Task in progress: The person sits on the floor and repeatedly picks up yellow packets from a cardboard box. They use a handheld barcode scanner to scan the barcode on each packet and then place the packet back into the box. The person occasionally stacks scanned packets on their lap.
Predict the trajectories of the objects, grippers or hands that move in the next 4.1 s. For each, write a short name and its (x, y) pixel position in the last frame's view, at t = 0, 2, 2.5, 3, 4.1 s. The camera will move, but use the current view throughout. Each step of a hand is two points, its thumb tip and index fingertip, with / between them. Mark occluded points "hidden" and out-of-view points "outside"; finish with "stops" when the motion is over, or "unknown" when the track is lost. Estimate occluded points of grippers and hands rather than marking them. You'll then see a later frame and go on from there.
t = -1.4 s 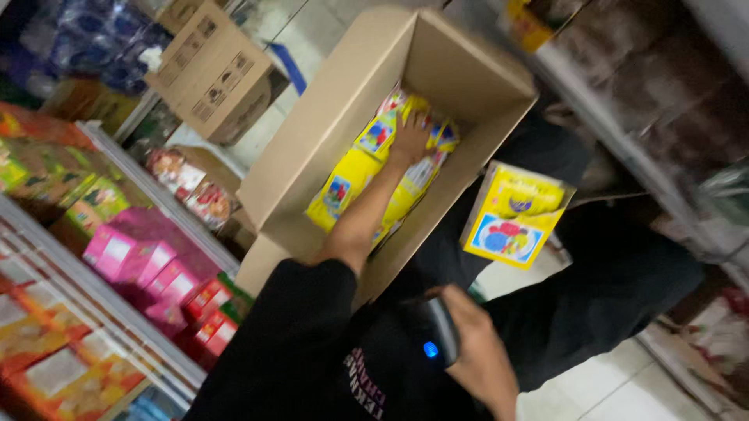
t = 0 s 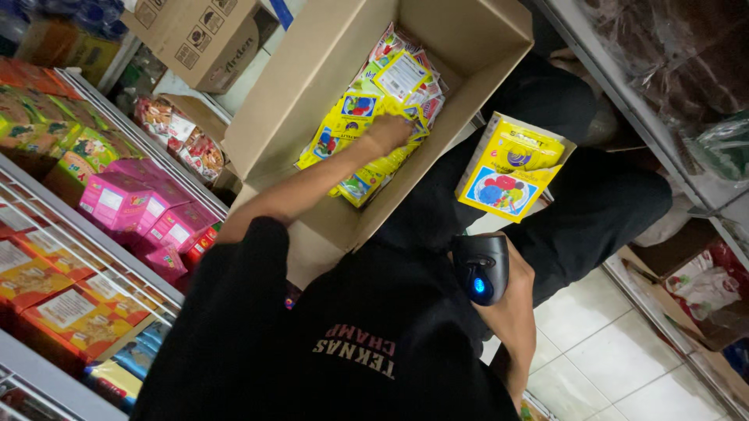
black handheld barcode scanner: (481, 267) (555, 241) (582, 243) (572, 230) (545, 208)
small yellow Satelit display box: (513, 168) (511, 202) (520, 215) (509, 206) (506, 217)
yellow Satelit packet: hidden (555, 159) (561, 159) (533, 182) hidden
left hand: (407, 139)/(406, 132) (545, 143)/(547, 127) (556, 145)/(553, 125) (525, 202)/(564, 148) (436, 138)/(419, 91)
right hand: (458, 269)/(467, 248) (513, 235)/(537, 232) (535, 239)/(552, 231) (521, 229)/(538, 212) (505, 200)/(556, 190)

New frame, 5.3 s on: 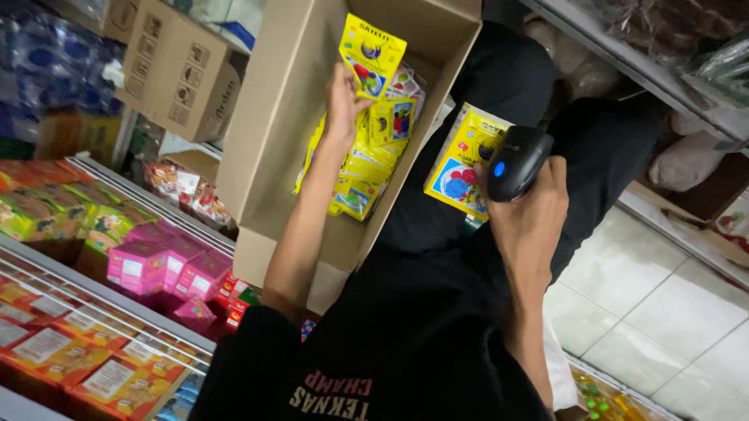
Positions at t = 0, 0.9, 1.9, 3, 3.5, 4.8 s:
black handheld barcode scanner: (516, 163) (519, 177) hidden (500, 329) (595, 368) (561, 338)
small yellow Satelit display box: (466, 164) (471, 170) (504, 225) (504, 225) (504, 225) hidden
yellow Satelit packet: (371, 56) (356, 114) (385, 73) (511, 220) (454, 274) (469, 192)
left hand: (341, 64)/(358, 68) (331, 114)/(332, 112) (385, 80)/(386, 75) (507, 241)/(514, 220) (453, 263)/(453, 251) (471, 250)/(480, 160)
right hand: (480, 167)/(514, 161) (475, 187)/(522, 173) outside (488, 352)/(499, 342) (527, 356)/(570, 334) (537, 290)/(582, 287)

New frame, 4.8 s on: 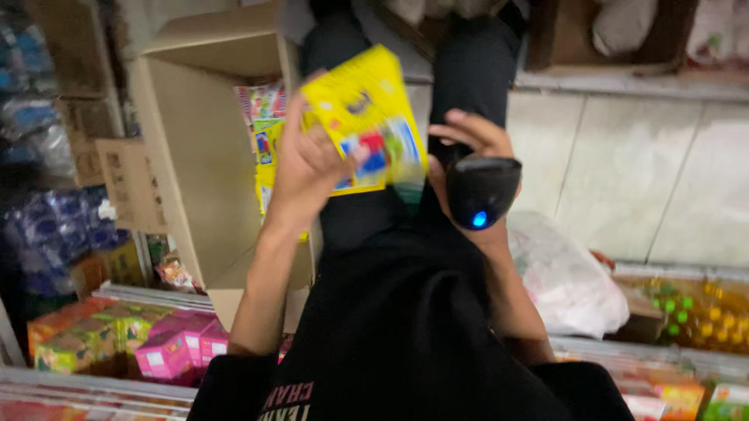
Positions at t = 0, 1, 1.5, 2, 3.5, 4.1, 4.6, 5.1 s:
black handheld barcode scanner: (481, 192) (442, 125) (439, 126) (359, 192) (373, 143) (371, 157) (401, 168) (467, 157)
small yellow Satelit display box: hidden (376, 134) (373, 100) stops
yellow Satelit packet: (363, 120) (370, 112) (362, 84) stops
yellow Satelit packet: hidden hidden hidden hidden (291, 128) (272, 153) (329, 141) (384, 158)
left hand: (363, 160)/(322, 80) (331, 116)/(308, 40) (236, 84)/(241, 73) (332, 136)/(299, 89) (300, 142)/(294, 112) (252, 154)/(267, 148) (336, 146)/(326, 122) (387, 144)/(365, 114)
right hand: (435, 160)/(465, 131) (401, 152)/(413, 127) (400, 140)/(414, 128) (339, 215)/(357, 199) (349, 170)/(362, 158) (355, 191)/(366, 184) (365, 185)/(379, 185) (413, 174)/(434, 164)

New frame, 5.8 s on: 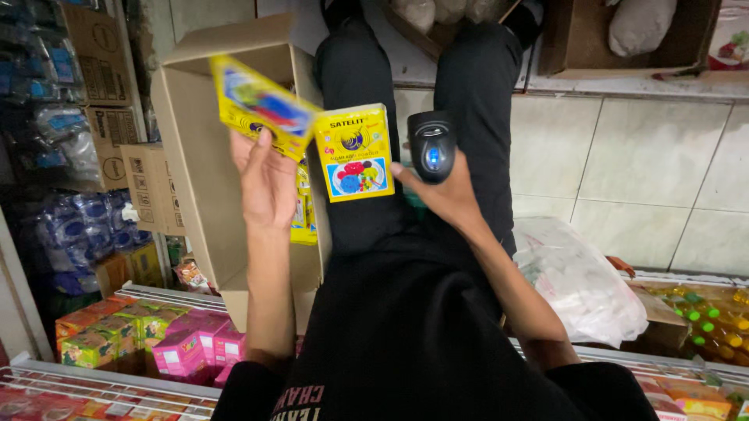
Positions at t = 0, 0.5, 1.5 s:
small yellow Satelit display box: (355, 154) (360, 163) (369, 171)
yellow Satelit packet: (264, 105) (295, 121) (341, 152)
left hand: (267, 137)/(245, 105) (288, 112)/(264, 75) (346, 144)/(349, 95)
right hand: (394, 168)/(409, 150) (388, 183)/(395, 159) (395, 162)/(394, 145)

